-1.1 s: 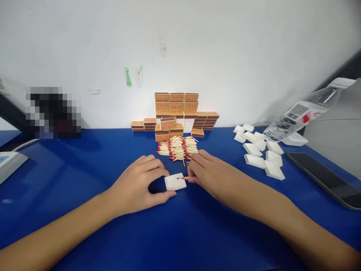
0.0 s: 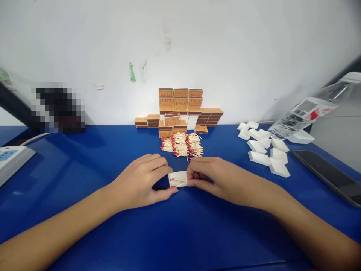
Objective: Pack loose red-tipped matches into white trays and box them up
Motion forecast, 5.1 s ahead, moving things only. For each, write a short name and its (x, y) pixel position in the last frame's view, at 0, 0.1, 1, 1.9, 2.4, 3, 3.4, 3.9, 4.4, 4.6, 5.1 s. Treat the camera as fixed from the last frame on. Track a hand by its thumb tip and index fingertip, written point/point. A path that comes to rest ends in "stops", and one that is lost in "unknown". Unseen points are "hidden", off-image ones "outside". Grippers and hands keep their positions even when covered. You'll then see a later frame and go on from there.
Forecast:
second small bunch of red-tipped matches: hidden hidden (197, 161) (195, 163) (196, 160) (184, 171) (192, 164) (178, 181) (176, 178) (180, 185) (178, 185)
right hand: (189, 181)/(193, 185) (190, 180)/(193, 183) (204, 156)/(204, 157) (197, 162)/(202, 166) (200, 158)/(201, 163) (189, 172)/(190, 176) (196, 164)/(198, 169) (184, 181)/(181, 183) (186, 189)/(169, 191) (189, 177)/(176, 178) (191, 186)/(172, 191)

